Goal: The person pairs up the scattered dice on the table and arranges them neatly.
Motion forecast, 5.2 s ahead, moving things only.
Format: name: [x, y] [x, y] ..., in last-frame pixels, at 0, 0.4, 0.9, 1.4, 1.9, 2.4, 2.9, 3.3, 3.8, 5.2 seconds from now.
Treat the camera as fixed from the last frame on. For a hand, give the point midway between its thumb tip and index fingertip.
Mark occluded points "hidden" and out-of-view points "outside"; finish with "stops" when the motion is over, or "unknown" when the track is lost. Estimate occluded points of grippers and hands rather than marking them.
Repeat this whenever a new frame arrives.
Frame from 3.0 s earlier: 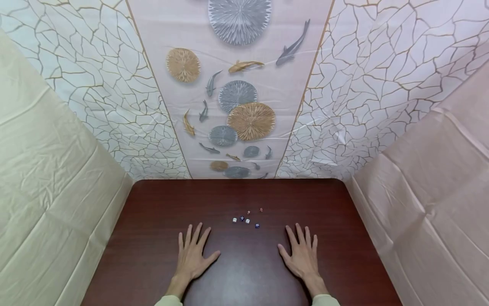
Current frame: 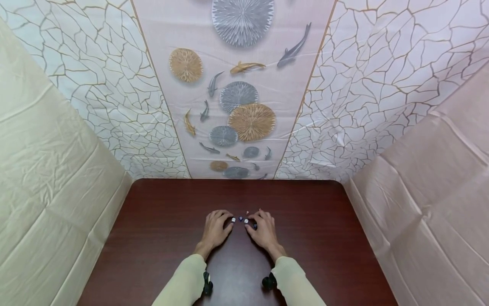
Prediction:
white die: [233, 219] [233, 219] [234, 220] [233, 220] [232, 226] [234, 236] [238, 244] stops
white die: [246, 221] [246, 221] [246, 221] [246, 221] [247, 222] [246, 221] [246, 221] [246, 222] [246, 221] [251, 234]
left hand: [239, 219] [239, 219] [239, 220] [239, 221] [238, 226] [239, 236] [243, 243] stops
right hand: [252, 220] [252, 221] [251, 221] [252, 221] [252, 221] [251, 221] [252, 221] [251, 221] [252, 221] [255, 234]

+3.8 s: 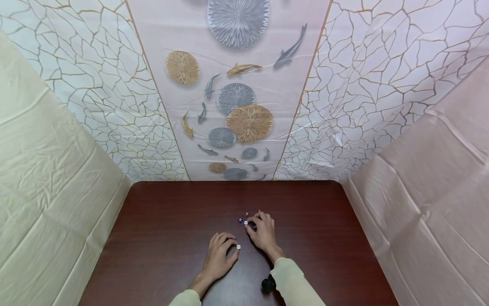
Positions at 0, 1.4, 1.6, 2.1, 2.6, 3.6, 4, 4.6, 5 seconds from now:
white die: [245, 223] [250, 235] [249, 240] [245, 246] stops
right hand: [251, 222] [254, 235] [253, 239] [249, 245] stops

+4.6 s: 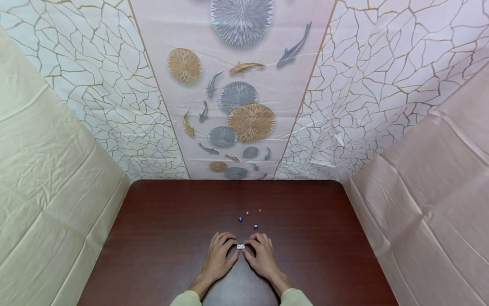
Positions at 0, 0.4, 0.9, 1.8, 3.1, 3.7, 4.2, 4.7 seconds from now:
blue die: [241, 220] [241, 220] [241, 220] [241, 220] [241, 220] [239, 220] [238, 225] [238, 233]
left hand: [244, 246] [244, 246] [242, 242] [240, 224] [246, 218] [245, 219] [244, 224] [243, 232]

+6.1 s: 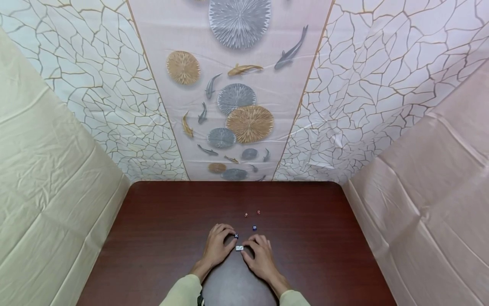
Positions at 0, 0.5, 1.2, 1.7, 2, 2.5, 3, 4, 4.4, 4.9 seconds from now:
right hand: [247, 247] [247, 247] [247, 246] [258, 242] [263, 235] [262, 227] stops

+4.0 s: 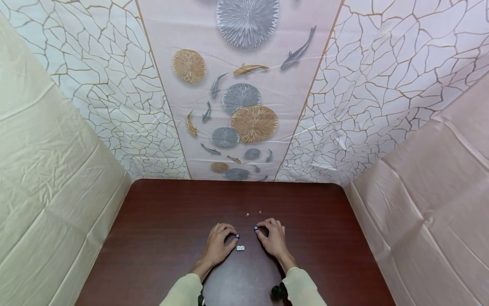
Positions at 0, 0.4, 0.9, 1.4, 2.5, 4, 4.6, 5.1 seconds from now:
blue die: [256, 228] [256, 229] [257, 228] [258, 229] [248, 234] [242, 235] stops
right hand: [261, 227] [261, 227] [261, 227] [263, 228] [253, 232] [248, 234] stops

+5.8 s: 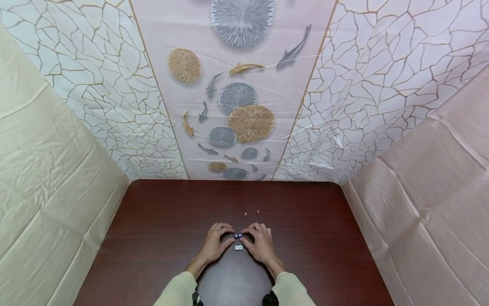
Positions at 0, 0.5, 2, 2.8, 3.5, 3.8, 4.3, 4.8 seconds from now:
tiny pink die: [245, 214] [245, 214] [246, 214] [240, 215] [237, 224] stops
left hand: [239, 234] [239, 223] [250, 214] [245, 215] [241, 224] stops

